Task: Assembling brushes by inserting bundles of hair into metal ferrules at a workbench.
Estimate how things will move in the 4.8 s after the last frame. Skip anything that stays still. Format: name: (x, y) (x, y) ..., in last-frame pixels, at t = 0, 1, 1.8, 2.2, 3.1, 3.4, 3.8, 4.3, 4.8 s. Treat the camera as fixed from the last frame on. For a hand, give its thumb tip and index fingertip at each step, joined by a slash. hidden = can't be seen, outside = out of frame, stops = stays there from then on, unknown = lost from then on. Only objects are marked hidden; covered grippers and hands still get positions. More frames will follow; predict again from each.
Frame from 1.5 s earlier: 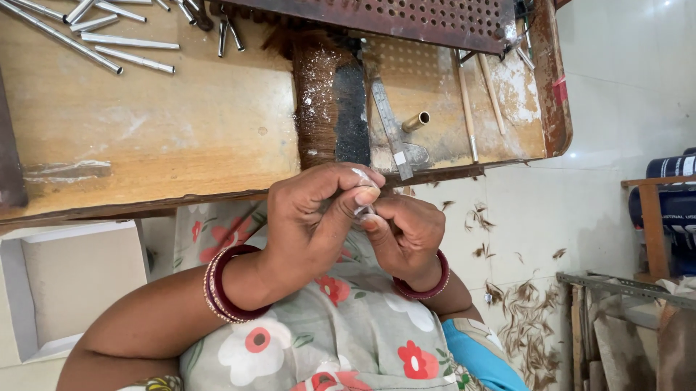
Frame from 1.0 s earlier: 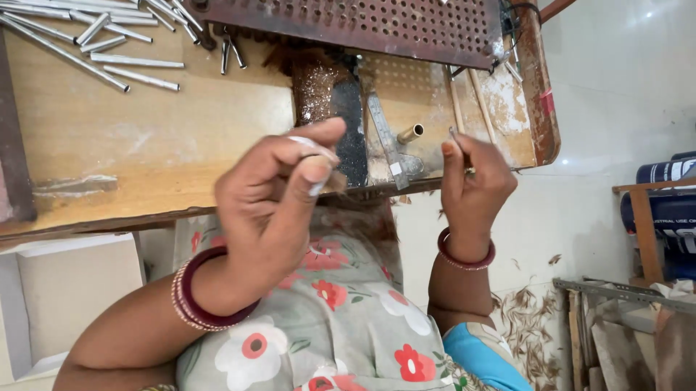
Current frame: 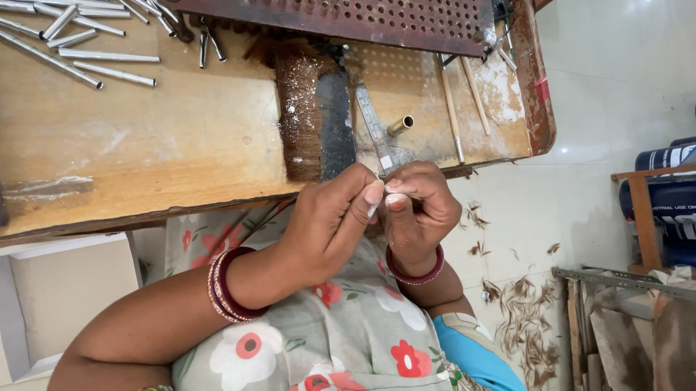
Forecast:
brass tube: (400, 126) (400, 126) (400, 126) (400, 126) (406, 129) (418, 137) (406, 126) (404, 127) (399, 135)
small bundle of brown hair: (384, 191) (398, 193) hidden hidden hidden hidden hidden hidden (409, 171)
left hand: (376, 190)/(374, 201) (392, 187)/(386, 194) (389, 148)/(412, 79) (323, 132)/(294, 82) (209, 148)/(232, 91) (240, 120)/(250, 105) (235, 121)/(250, 109) (246, 119)/(259, 108) (387, 169)/(387, 162)
right hand: (395, 197)/(397, 187) (412, 195)/(412, 184) (397, 147)/(418, 112) (388, 142)/(418, 100) (390, 135)/(408, 122) (395, 135)/(415, 134) (385, 127)/(409, 129) (410, 114)/(418, 116) (441, 172)/(431, 168)

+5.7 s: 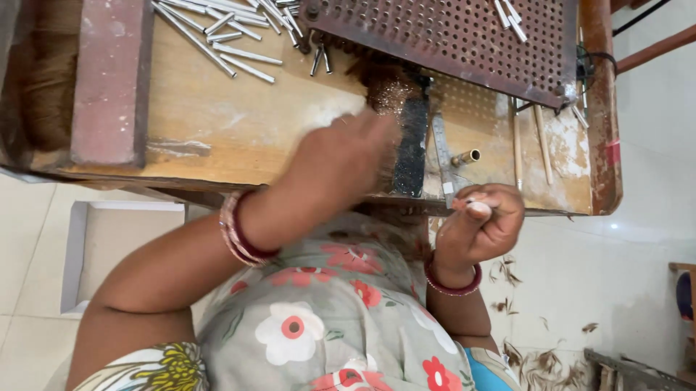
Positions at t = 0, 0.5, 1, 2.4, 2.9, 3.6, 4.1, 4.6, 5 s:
silver ferrule: hidden hidden hidden (432, 195) (428, 201) (425, 200) (424, 204) (432, 213) (435, 177)
small bundle of brown hair: (470, 201) (495, 197) (491, 195) (456, 199) (447, 205) (455, 208) hidden hidden hidden
left hand: (370, 148)/(382, 135) (237, 3)/(244, 10) unknown
right hand: (482, 209)/(482, 200) (510, 205)/(511, 197) (504, 201)/(503, 193) (477, 201)/(466, 192) (458, 207)/(454, 201) (458, 232)/(472, 192) (424, 267)/(464, 183) (436, 217)/(443, 206) (440, 193)/(448, 182)

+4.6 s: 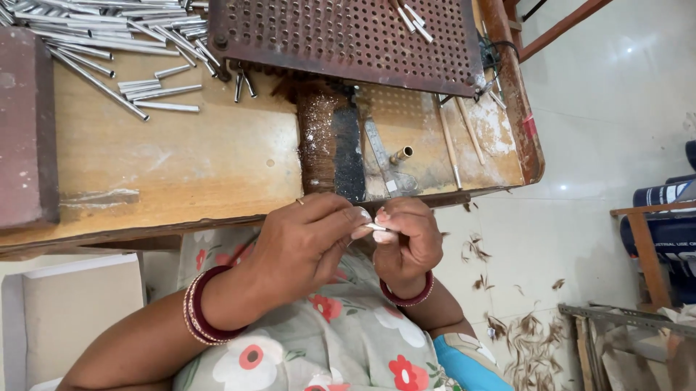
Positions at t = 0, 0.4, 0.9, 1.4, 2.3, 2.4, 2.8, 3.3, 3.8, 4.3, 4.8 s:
wooden-handled rod with metal tip: (450, 147) (450, 147) (434, 130) (380, 205) (433, 135) stops
silver ferrule: (376, 227) (375, 190) (311, 171) (315, 159) (360, 195) (363, 204) (360, 219) (369, 219) (375, 226) (415, 216) (407, 221)
silver ferrule: hidden (255, 135) (242, 97) stops
left hand: (348, 235)/(361, 217) (339, 193)/(343, 175) (313, 177)/(312, 177) (308, 165)/(317, 155) (360, 207)/(356, 195) (361, 215)/(357, 200) (343, 200)/(344, 200) (351, 206)/(355, 199) (369, 232)/(372, 221) (366, 248)/(364, 224) (355, 247)/(374, 221)
right hand: (381, 230)/(387, 217) (382, 204)/(389, 192) (445, 145)/(455, 145) (396, 217)/(404, 207) (385, 217)/(383, 192) (369, 230)/(370, 209) (369, 234)/(375, 218) (371, 238)/(376, 222) (374, 255)/(388, 229) (418, 225)/(423, 218) (414, 229)/(413, 218)

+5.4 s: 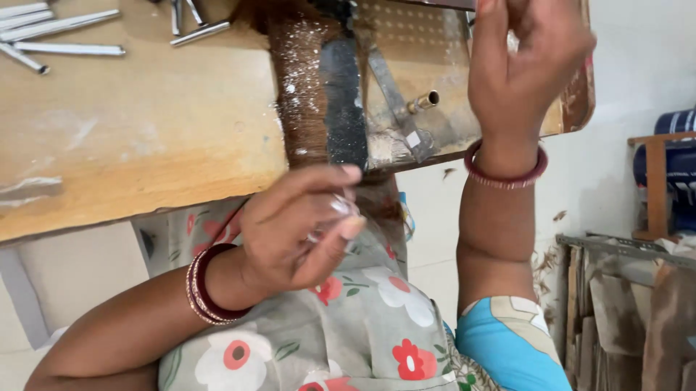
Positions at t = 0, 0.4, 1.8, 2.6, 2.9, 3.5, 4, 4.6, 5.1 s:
brass tube: (423, 102) (423, 102) (423, 102) (423, 102) (423, 102) (423, 102) (442, 93) (444, 87) (439, 83)
left hand: (360, 221)/(351, 208) (232, 169)/(269, 83) (365, 162)/(347, 168) (414, 111)/(446, 38) (413, 112)/(452, 47) (395, 101)/(397, 8) (281, 79)/(252, 81) (280, 87)/(258, 77) (287, 80)/(264, 74)
right hand: outside/(499, 15) (326, 155)/(336, 149) (380, 169)/(392, 158) (451, 93)/(447, 93) (444, 95)/(446, 96) (408, 149)/(463, 64) (414, 98)/(438, 92) (415, 91)/(437, 82) (412, 87)/(435, 86)

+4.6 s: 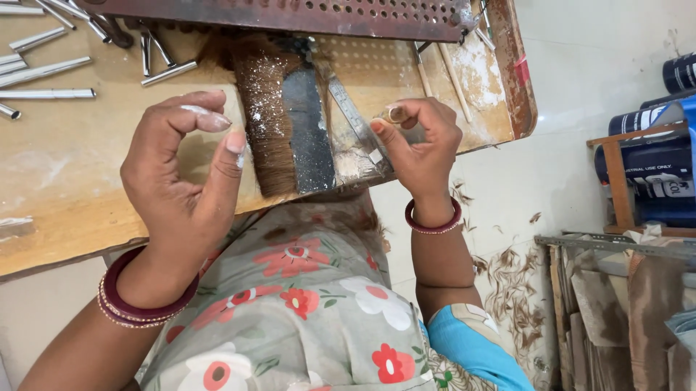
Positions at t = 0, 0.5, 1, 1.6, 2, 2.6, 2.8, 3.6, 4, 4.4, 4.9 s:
silver ferrule: hidden hidden hidden hidden hidden hidden hidden (356, 208) (352, 190) (348, 193) (338, 197)
small bundle of brown hair: hidden hidden hidden (385, 169) (375, 184) (413, 176) (417, 166) (375, 179) (381, 189) (375, 193) (377, 201)
left hand: (234, 131)/(214, 125) (240, 125)/(220, 122) (242, 127)/(221, 123) (365, 173)/(361, 165) (365, 182)/(357, 190) (158, 76)/(157, 72) (36, 4)/(51, 7) (356, 217)/(352, 209) (337, 194)/(336, 179) (339, 196)/(338, 184) (329, 203)/(323, 192)
right hand: (368, 121)/(387, 112) (367, 118)/(388, 115) (386, 105)/(393, 104) (416, 168)/(407, 162) (380, 201)/(381, 171) (424, 184)/(426, 170) (429, 173)/(432, 163) (393, 182)/(391, 168) (402, 188)/(390, 175) (388, 197)/(384, 184) (359, 212)/(372, 190)

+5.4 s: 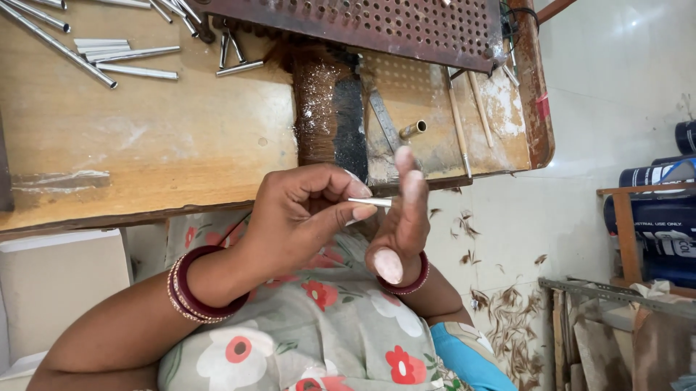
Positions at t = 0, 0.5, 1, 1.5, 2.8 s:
wooden-handled rod with metal tip: (460, 129) (460, 129) (442, 152) (373, 189) (451, 120)
silver ferrule: (370, 201) (364, 195) (304, 139) (317, 145) (363, 208)
left hand: (362, 211)/(360, 205) (357, 205)/(356, 188) (302, 143)/(305, 139) (316, 153)/(320, 148) (341, 185)/(347, 189)
right hand: (393, 273)/(414, 177) (381, 213)/(384, 195) (445, 171)/(454, 170) (385, 197)/(399, 194) (367, 225)/(378, 205)

